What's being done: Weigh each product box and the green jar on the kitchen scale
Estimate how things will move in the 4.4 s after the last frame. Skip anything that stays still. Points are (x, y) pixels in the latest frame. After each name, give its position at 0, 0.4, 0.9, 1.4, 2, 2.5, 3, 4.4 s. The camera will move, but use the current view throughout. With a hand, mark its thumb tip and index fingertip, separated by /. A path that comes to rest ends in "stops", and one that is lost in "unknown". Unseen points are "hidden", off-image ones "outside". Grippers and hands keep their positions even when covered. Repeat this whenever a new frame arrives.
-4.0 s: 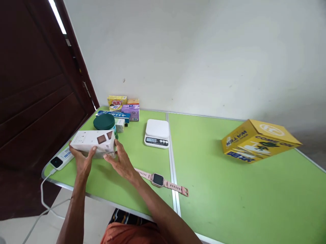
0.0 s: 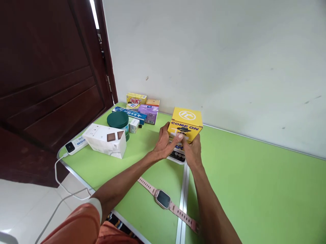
yellow COME ON box: (185, 126) (170, 132) (150, 129) (139, 116) (142, 106) (145, 125) (138, 129) (129, 125)
large white box: (105, 140) (105, 140) (105, 140) (105, 140) (105, 140) (105, 140) (105, 140) (123, 149)
left hand: (182, 135)/(173, 123) (162, 138)/(155, 127) (164, 159)/(123, 120) (149, 135)/(125, 118) (151, 123)/(130, 107) (122, 124)/(96, 102) (98, 127)/(82, 120) (103, 158)/(106, 143)
right hand: (178, 132)/(184, 128) (157, 140)/(171, 131) (139, 148)/(158, 131) (135, 138)/(155, 119) (135, 125)/(155, 101) (138, 136)/(155, 124) (133, 140)/(148, 128) (133, 163)/(148, 143)

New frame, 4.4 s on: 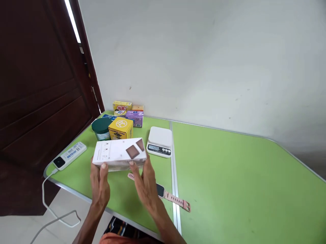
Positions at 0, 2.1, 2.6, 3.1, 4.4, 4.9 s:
large white box: (120, 153) hidden (166, 127) (201, 123) (227, 124) (227, 124)

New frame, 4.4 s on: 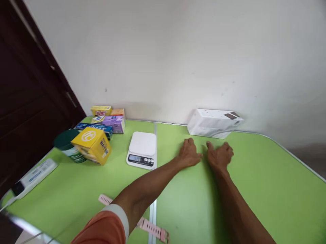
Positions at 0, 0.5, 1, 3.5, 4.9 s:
yellow COME ON box: (93, 145) (93, 145) (91, 142) (145, 129) (250, 130)
left hand: (203, 156)/(193, 141) (98, 155)/(78, 141) (84, 150)/(69, 136) (136, 139)/(134, 125) (200, 193)/(189, 168)

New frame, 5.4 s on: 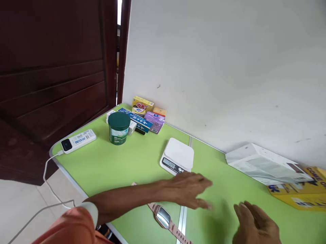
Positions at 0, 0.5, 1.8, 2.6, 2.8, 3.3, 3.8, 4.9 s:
green jar: (119, 128) (119, 125) (195, 144) (195, 143) (195, 143) (195, 143) (203, 144) (320, 215)
left hand: (217, 212)/(215, 189) (127, 133)/(108, 118) (197, 153)/(187, 134) (155, 132)/(154, 128) (154, 131)/(154, 127) (187, 144)/(174, 123) (219, 151)/(207, 132) outside/(314, 204)
right hand: (238, 198)/(243, 192) (128, 144)/(131, 137) (202, 176)/(201, 172) (214, 165)/(205, 157) (215, 166)/(205, 158) (190, 153)/(217, 151) (190, 148)/(214, 143) (310, 214)/outside

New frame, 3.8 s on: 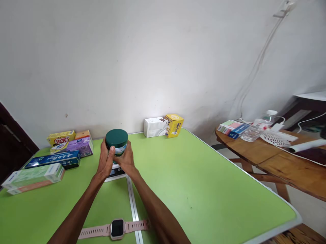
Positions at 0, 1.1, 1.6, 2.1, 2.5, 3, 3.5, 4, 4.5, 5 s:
green jar: (117, 143) (183, 134) (180, 134) stops
long light green and white box: (34, 176) (34, 176) (34, 176) (34, 176) (41, 176) (52, 173) (56, 164) (113, 158) stops
left hand: (113, 145)/(111, 135) (184, 140)/(174, 134) (181, 145)/(170, 139) (70, 155)/(50, 148) (13, 182)/(2, 188) (30, 178)/(32, 180) (35, 174)/(34, 170) (103, 168)/(100, 161) unknown
right hand: (109, 153)/(122, 137) (176, 140)/(187, 138) (172, 139)/(183, 137) (152, 152)/(158, 145) (64, 181)/(74, 169) (60, 177)/(71, 165) (64, 171)/(82, 153) (124, 158)/(124, 154) (137, 154)/(135, 154) (136, 155)/(133, 154)

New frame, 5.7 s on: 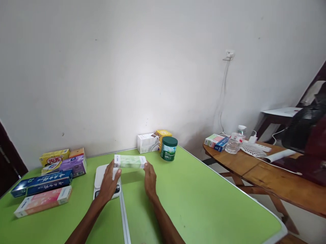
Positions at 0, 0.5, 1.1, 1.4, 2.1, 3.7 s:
long light green and white box: (130, 161) (150, 158) (151, 153) stops
long pink and white box: (43, 201) (43, 201) (43, 201) (43, 201) (50, 200) (111, 173)
left hand: (119, 169)/(116, 161) (148, 170)/(137, 162) (150, 163)/(140, 156) (152, 169)/(141, 164) (35, 198)/(15, 204) (77, 183)/(76, 180)
right hand: (146, 164)/(143, 161) (155, 159)/(160, 155) (152, 160)/(155, 155) (152, 165)/(156, 163) (64, 195)/(75, 184) (136, 167)/(137, 165)

